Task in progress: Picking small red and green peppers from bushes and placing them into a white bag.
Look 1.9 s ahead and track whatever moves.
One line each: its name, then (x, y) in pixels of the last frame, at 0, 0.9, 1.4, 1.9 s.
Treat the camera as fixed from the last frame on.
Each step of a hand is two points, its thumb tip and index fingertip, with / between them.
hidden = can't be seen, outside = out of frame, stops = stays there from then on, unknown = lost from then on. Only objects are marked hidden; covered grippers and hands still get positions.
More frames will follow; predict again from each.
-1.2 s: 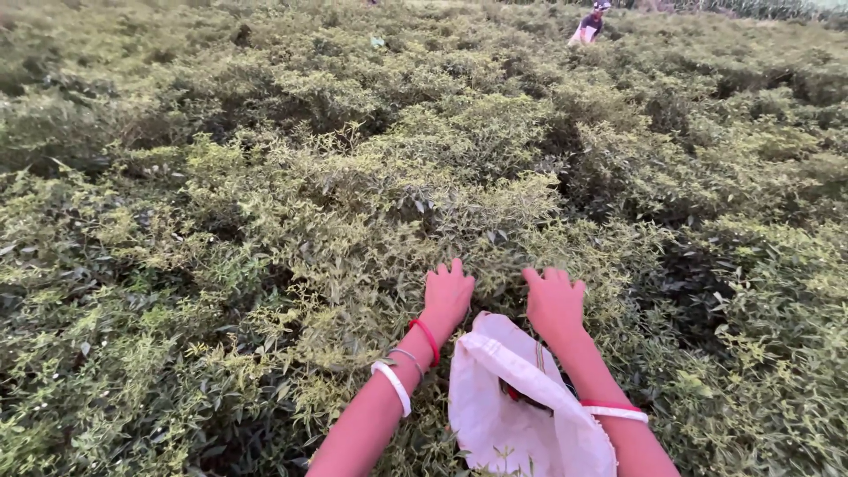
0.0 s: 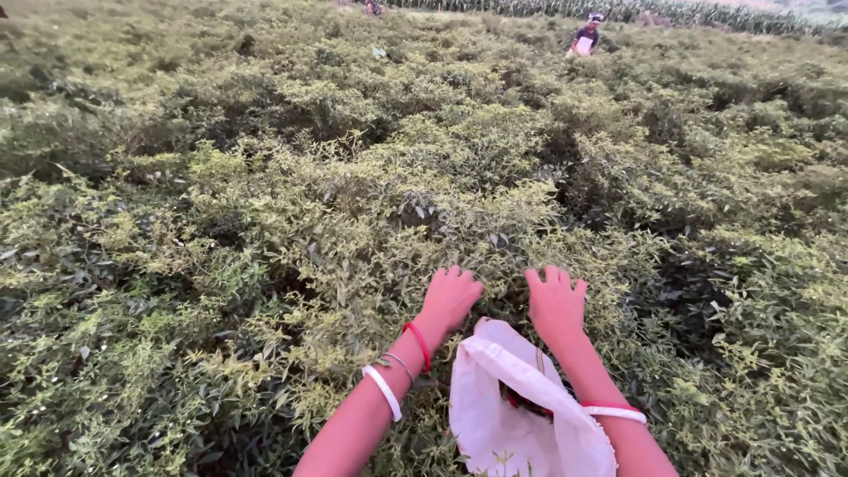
left hand: (466, 297)/(469, 295) (467, 290)/(480, 275) (473, 289)/(480, 285) (460, 292)/(463, 289)

